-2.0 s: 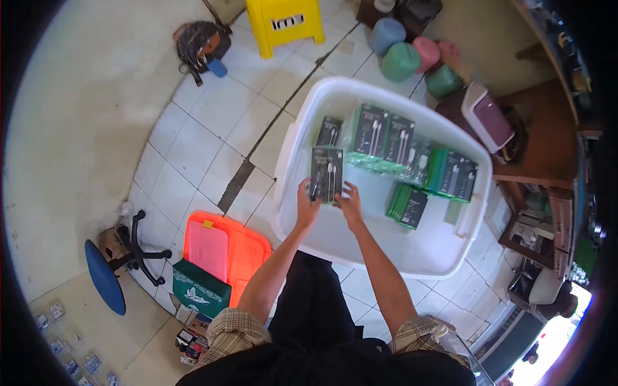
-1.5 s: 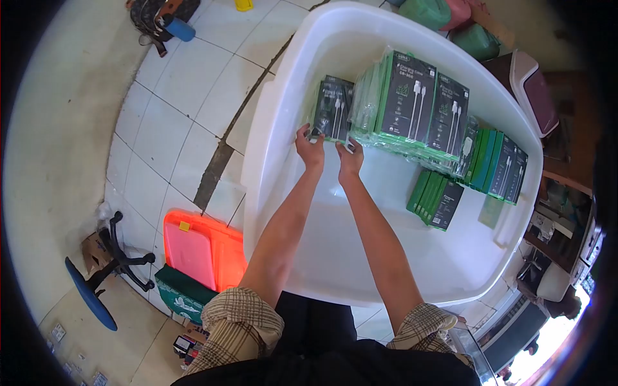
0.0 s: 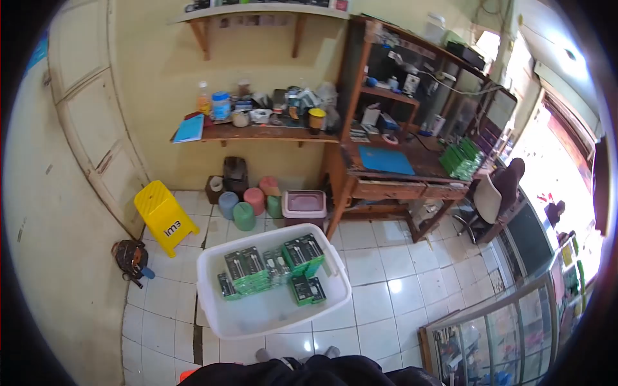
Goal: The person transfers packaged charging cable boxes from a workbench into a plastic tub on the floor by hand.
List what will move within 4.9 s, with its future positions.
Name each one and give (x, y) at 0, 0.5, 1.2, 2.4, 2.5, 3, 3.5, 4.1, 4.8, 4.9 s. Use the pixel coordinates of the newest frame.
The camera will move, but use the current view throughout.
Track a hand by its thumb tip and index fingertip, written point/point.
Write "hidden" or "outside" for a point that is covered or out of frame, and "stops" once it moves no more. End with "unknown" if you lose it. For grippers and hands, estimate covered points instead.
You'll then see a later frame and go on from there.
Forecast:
black and green charging cable box: (453, 154) (453, 154) (453, 154) (456, 152) (459, 150) (456, 161) (435, 190) (390, 266) (279, 284) (265, 286)
left hand: (248, 365)/(245, 364) (321, 333)/(318, 330) (371, 275)/(368, 273) (460, 155)/(454, 149) (463, 153)/(457, 148) (463, 162)/(454, 157) (450, 190)/(434, 188) (408, 278)/(393, 281) (298, 304)/(278, 304) (282, 305)/(263, 305)
right hand: (364, 358)/(365, 357) (405, 340)/(404, 339) (432, 300)/(433, 301) (467, 156)/(470, 151) (468, 156)/(471, 150) (467, 162)/(468, 155) (447, 188)/(443, 178) (412, 265)/(403, 249) (303, 286)/(294, 273) (289, 287)/(281, 273)

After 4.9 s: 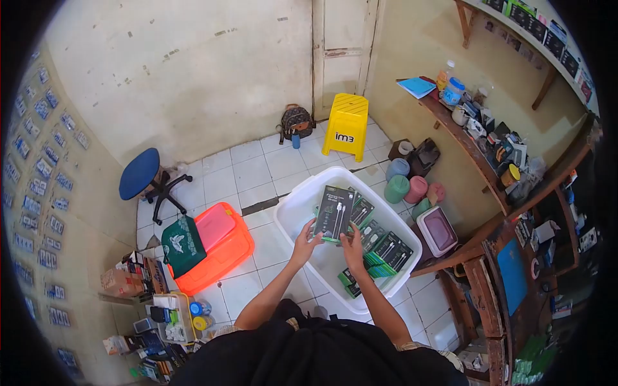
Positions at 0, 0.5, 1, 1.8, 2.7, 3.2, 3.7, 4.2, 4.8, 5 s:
black and green charging cable box: (334, 214) (318, 192) (322, 201) (329, 200) stops
left hand: (322, 234)/(315, 219) (305, 200)/(302, 195) (310, 209)/(308, 207) (319, 208)/(310, 206) (275, 226)/(269, 211) (330, 288)/(331, 269) (364, 311)/(364, 296) (436, 339)/(438, 330) (537, 355)/(540, 349) (540, 350)/(542, 340)
right hand: (343, 235)/(353, 223) (318, 210)/(325, 207) (319, 215)/(322, 217) (324, 220)/(327, 222) (323, 339)/(321, 341) (311, 378)/(308, 379) outside outside unknown

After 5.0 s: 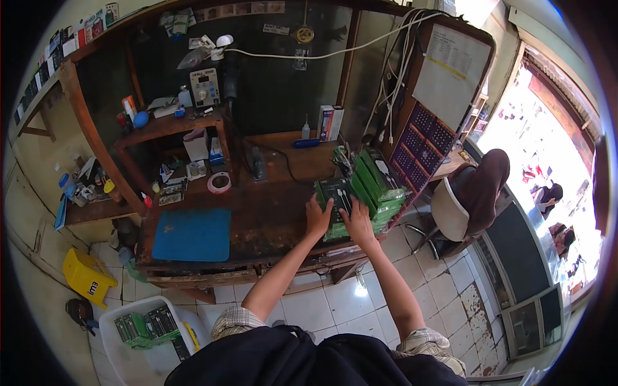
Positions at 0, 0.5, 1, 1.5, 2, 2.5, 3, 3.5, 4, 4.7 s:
black and green charging cable box: (337, 197) (314, 208) (218, 276) (135, 350) (103, 369) (83, 357) (83, 352) (112, 348) (124, 339) (108, 337)
left hand: (330, 201)/(317, 193) (301, 212)/(291, 200) (212, 286)/(206, 277) (135, 367)/(125, 358) (106, 380)/(99, 377) (87, 366)/(85, 365) (94, 367)/(93, 362) (121, 361)/(124, 359) (133, 350)/(133, 349) (119, 363)/(113, 360)
right hand: (345, 210)/(354, 195) (330, 222)/(343, 202) (233, 276)/(232, 260) (143, 350)/(140, 337) (110, 368)/(105, 355) (93, 362)/(86, 348) (94, 359)/(95, 351) (126, 356)/(128, 355) (137, 348)/(141, 347) (151, 363)/(152, 359)

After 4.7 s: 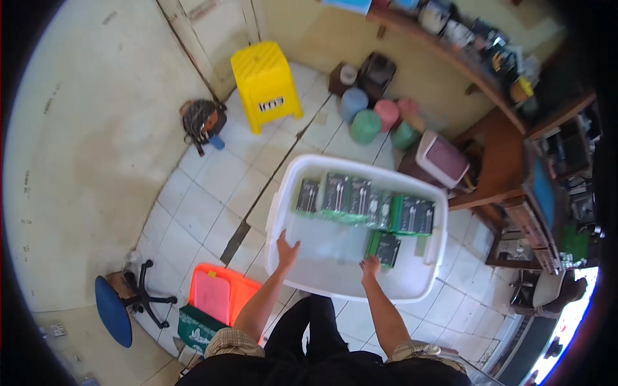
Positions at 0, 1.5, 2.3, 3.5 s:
left hand: (299, 242)/(283, 231) (398, 316)/(394, 306) (539, 269)/(540, 265) (572, 245)/(573, 234)
right hand: (363, 260)/(368, 254) (445, 357)/(441, 358) (541, 291)/(540, 290) (572, 254)/(581, 251)

